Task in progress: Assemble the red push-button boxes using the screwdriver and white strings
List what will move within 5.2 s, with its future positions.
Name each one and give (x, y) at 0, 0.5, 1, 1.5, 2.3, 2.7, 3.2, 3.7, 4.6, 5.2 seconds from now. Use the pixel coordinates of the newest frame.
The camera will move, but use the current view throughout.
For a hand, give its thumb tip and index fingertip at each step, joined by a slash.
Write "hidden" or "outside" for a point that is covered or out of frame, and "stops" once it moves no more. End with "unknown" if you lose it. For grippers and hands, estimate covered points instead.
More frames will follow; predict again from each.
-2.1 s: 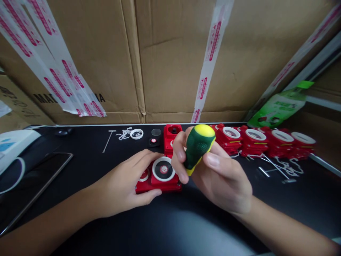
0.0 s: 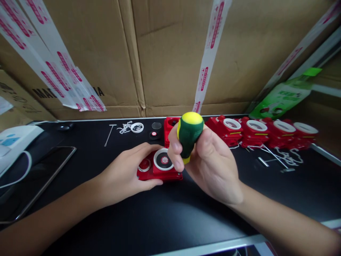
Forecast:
green and yellow screwdriver: (189, 138) (214, 122) (201, 137) (247, 113) (221, 151) (197, 140) (194, 136) (209, 130) (202, 140) (194, 132)
red push-button box with white ring: (159, 167) (160, 167) (162, 168) (159, 168) (161, 169) (156, 172) (141, 186) (151, 182) (158, 184) (159, 182)
small silver screw: hidden (189, 174) (161, 177) hidden hidden hidden hidden hidden hidden hidden
small silver screw: hidden hidden hidden (139, 180) (139, 181) (164, 190) (163, 177) (170, 169) (175, 170) (175, 169)
left hand: (160, 180)/(162, 155) (162, 180)/(165, 151) (160, 176)/(160, 171) (129, 123)/(130, 125) (145, 143)/(146, 147) (134, 172)/(126, 180) (116, 196)/(113, 192) (154, 206)/(161, 169) (158, 203)/(166, 168) (156, 201)/(165, 169)
right hand: (204, 123)/(185, 136) (246, 87)/(207, 108) (202, 126)/(211, 121) (245, 99)/(262, 109) (207, 133)/(212, 151) (183, 138)/(186, 140) (178, 137)/(183, 140) (197, 119)/(199, 134) (185, 131)/(190, 149) (187, 119)/(202, 138)

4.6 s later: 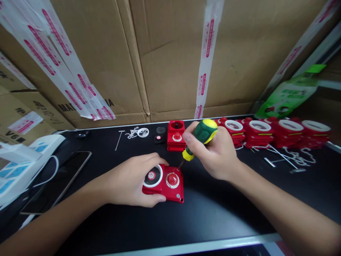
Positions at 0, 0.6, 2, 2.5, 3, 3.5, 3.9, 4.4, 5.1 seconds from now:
green and yellow screwdriver: (198, 141) (193, 134) (185, 141) (185, 142) (186, 141) (186, 139) (186, 137) (178, 138) (180, 135)
red push-button box with white ring: (163, 183) (164, 181) (164, 182) (163, 182) (163, 182) (163, 181) (163, 181) (163, 181) (164, 175)
small silver screw: (178, 170) (178, 169) (177, 170) (177, 168) (177, 168) (177, 168) (177, 168) (176, 167) (176, 161)
left hand: (163, 199)/(169, 168) (161, 198)/(168, 169) (161, 199)/(169, 167) (163, 199)/(169, 167) (163, 198)/(168, 169) (162, 198)/(169, 168) (161, 200)/(170, 166) (157, 200)/(170, 165) (161, 194)/(167, 160)
right hand: (182, 134)/(188, 150) (186, 123)/(200, 140) (178, 166)/(174, 150) (178, 164)/(173, 154) (175, 169)/(176, 149) (180, 158)/(171, 148) (174, 160)/(176, 144) (177, 154)/(169, 143) (179, 152)/(173, 143)

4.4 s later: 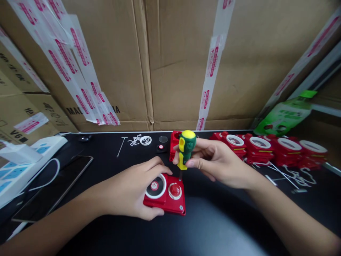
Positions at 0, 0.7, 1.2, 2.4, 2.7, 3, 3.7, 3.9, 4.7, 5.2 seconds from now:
green and yellow screwdriver: (185, 151) (186, 148) (195, 144) (190, 144) (191, 147) (196, 146) (193, 143) (193, 142) (196, 144) (188, 146)
red push-button box with white ring: (165, 193) (165, 186) stops
small silver screw: (180, 180) (179, 174) stops
left hand: (158, 214)/(173, 177) (162, 208)/(170, 171) (163, 206)/(168, 176) (162, 203)/(168, 174) stops
right hand: (184, 167)/(175, 155) (185, 165)/(179, 155) (179, 165)/(182, 149) (182, 166)/(183, 149) (185, 166)/(173, 146) (179, 165)/(178, 141) (187, 155)/(179, 139) (181, 154)/(180, 141) (182, 160)/(184, 146) (182, 166)/(183, 151)

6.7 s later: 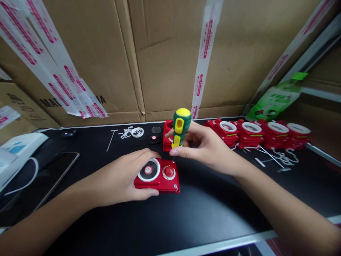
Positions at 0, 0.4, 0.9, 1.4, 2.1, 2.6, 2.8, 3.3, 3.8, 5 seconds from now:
green and yellow screwdriver: (180, 130) (197, 137) (189, 129) (171, 132) (189, 127) (196, 131) (198, 132) (204, 121) (193, 126) (206, 123)
red push-button box with white ring: (158, 175) (157, 175) (157, 175) (157, 175) (157, 175) (157, 174) (159, 181) (158, 188) stops
small silver screw: (174, 162) hidden hidden hidden hidden (172, 161) (175, 166) (165, 155) (159, 153) hidden
left hand: (155, 192)/(160, 165) (155, 192)/(159, 163) (155, 192)/(160, 164) (155, 192)/(159, 162) (154, 191)/(159, 163) (154, 191)/(159, 161) (155, 199)/(162, 168) (157, 203)/(163, 175) (152, 169)/(165, 163) (148, 170)/(157, 158)
right hand: (170, 156)/(167, 141) (170, 163)/(166, 138) (171, 159)/(170, 145) (171, 164)/(168, 139) (170, 156)/(168, 128) (180, 150)/(176, 139) (181, 150)/(178, 142) (189, 127)/(195, 121) (183, 127)/(185, 126) (189, 122)/(189, 127)

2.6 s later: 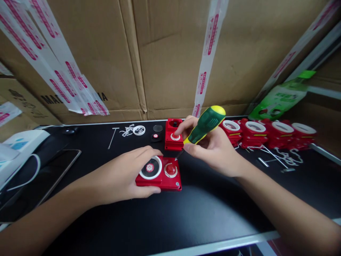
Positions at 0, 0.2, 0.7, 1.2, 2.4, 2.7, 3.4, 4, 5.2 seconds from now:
green and yellow screwdriver: (201, 129) (203, 130) (209, 119) (198, 124) (212, 121) (203, 128) (172, 149) (193, 133) (185, 129)
red push-button box with white ring: (159, 173) (162, 179) (161, 186) (160, 186) (160, 186) (162, 179) (156, 159) (156, 160) (156, 157)
small silver screw: (176, 159) (179, 164) (169, 153) (162, 151) hidden hidden hidden hidden hidden
left hand: (156, 189)/(162, 159) (158, 198)/(164, 166) (160, 202)/(166, 173) (155, 167)/(168, 162) (151, 168)/(160, 156) (157, 192)/(169, 164) (155, 171)/(159, 147) (153, 171)/(159, 147) (151, 170)/(147, 129)
right hand: (184, 149)/(180, 137) (185, 149)/(182, 140) (194, 124)/(200, 119) (188, 125)/(190, 124) (195, 120)/(193, 125) (186, 132)/(184, 139) (161, 164)/(164, 163) (174, 143)/(175, 148) (167, 157)/(174, 143)

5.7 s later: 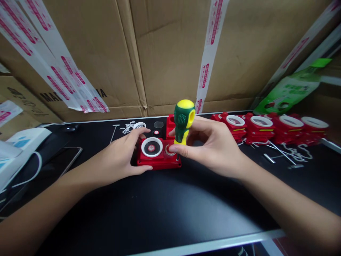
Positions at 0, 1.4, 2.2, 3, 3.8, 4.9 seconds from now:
green and yellow screwdriver: (183, 124) (187, 129) (192, 123) (188, 123) stops
left hand: (152, 166)/(151, 132) (150, 166)/(152, 134) (152, 168)/(154, 138) (153, 167)/(155, 143) (152, 167)/(154, 142) (153, 167)/(151, 147)
right hand: (168, 151)/(172, 138) (172, 158)/(174, 136) (174, 154)/(175, 138) (178, 151)/(170, 132) (181, 153)/(173, 136) (182, 145)/(173, 132)

